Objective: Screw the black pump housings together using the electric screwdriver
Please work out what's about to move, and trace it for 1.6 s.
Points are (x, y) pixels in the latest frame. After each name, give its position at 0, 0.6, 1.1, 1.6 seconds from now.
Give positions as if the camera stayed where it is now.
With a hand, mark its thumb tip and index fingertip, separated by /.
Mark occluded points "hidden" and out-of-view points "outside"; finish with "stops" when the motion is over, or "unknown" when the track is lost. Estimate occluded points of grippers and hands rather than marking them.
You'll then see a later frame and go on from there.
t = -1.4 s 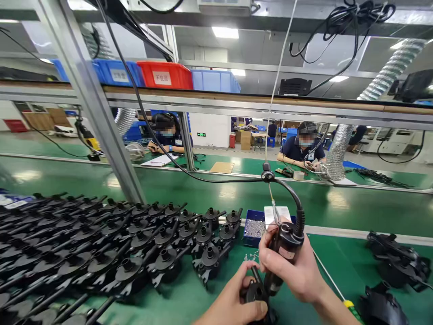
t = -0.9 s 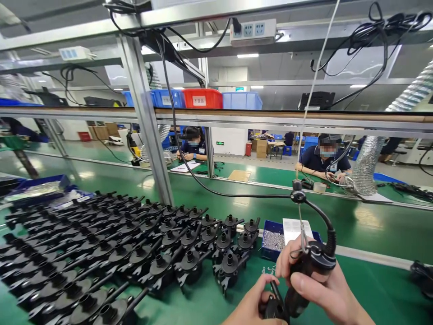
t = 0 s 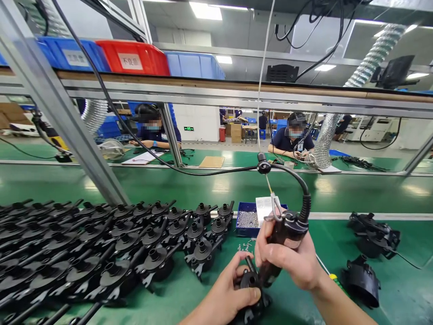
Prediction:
black electric screwdriver: (281, 244) (274, 262) (286, 254) (266, 257)
black pump housing: (251, 293) (248, 302) (264, 304) (262, 304)
left hand: (261, 298)/(256, 262) (264, 309)/(262, 266) (275, 320)/(264, 280) outside/(269, 279)
right hand: (262, 250)/(266, 240) (256, 289)/(258, 272) (281, 242)/(286, 236) (240, 269)/(250, 259)

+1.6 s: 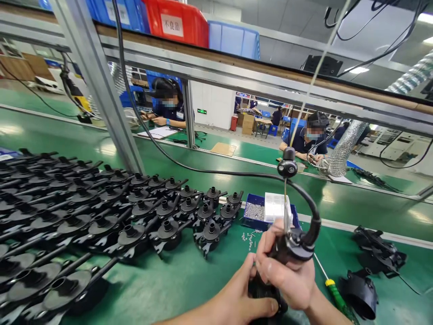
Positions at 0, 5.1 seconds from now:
black electric screwdriver: (288, 253) (279, 211)
black pump housing: (265, 293) (254, 255)
right hand: (263, 259)/(269, 252) (266, 241)/(266, 251)

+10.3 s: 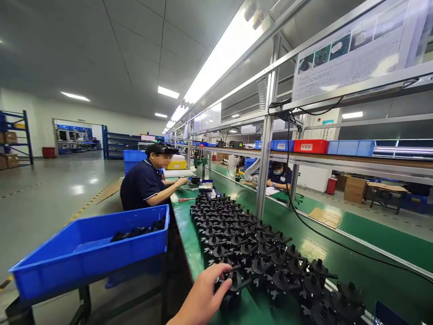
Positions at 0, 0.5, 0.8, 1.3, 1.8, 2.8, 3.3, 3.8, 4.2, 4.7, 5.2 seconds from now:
black pump housing: (229, 287) (223, 274) stops

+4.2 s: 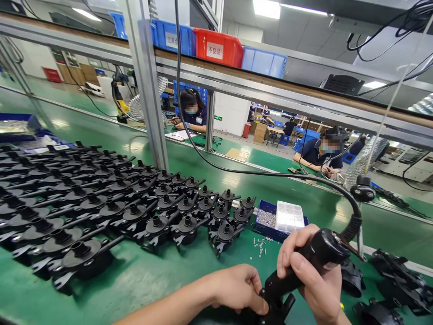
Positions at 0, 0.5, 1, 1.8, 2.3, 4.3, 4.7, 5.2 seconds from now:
black electric screwdriver: (306, 265) (299, 262) (301, 266) (299, 261) (301, 257) (309, 256) (306, 258) (309, 260)
black pump housing: (272, 311) (270, 311) (271, 307) (269, 308) (264, 292) hidden (276, 307) (281, 309)
left hand: outside/(256, 298) (267, 321)/(255, 304) (272, 322)/(256, 307) (272, 319)/(253, 306) (267, 267)/(263, 260) unknown
right hand: (294, 250)/(298, 248) (284, 246)/(290, 246) (289, 269)/(290, 257) (283, 241)/(287, 243) (285, 232)/(288, 237) (291, 235)/(293, 237) (289, 242)/(289, 240) (287, 246)/(288, 246)

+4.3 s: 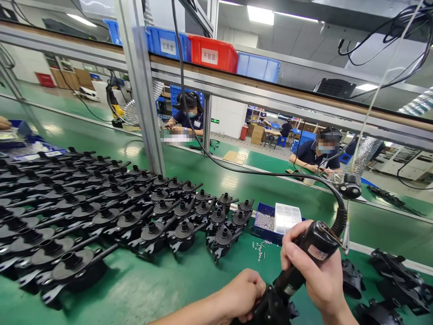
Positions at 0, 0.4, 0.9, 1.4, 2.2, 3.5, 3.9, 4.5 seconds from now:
black electric screwdriver: (304, 260) (302, 263) (302, 263) (306, 264) (298, 263) (321, 261) (301, 260) (309, 265)
black pump housing: hidden (275, 312) (281, 314) (276, 314) (275, 316) (276, 308) (276, 308) (276, 303)
right hand: (288, 239)/(291, 240) (286, 246)/(287, 243) (284, 249)/(285, 250) (289, 248)/(293, 246) (281, 253)/(284, 250) (299, 244)/(305, 244) (277, 247)/(280, 252) (294, 268)/(289, 256)

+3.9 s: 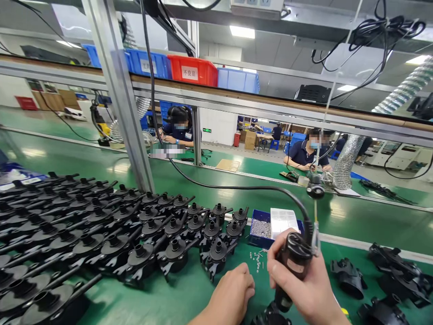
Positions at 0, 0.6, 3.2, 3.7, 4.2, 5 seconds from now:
black electric screwdriver: (292, 268) (298, 273) (302, 280) (296, 279) (295, 276) (310, 268)
black pump housing: (271, 318) (271, 318) hidden hidden hidden outside
right hand: (268, 256)/(272, 261) (283, 278)/(280, 265) (280, 274)/(284, 266) (273, 280)/(277, 268) (271, 275)/(274, 266) (286, 257)/(290, 256)

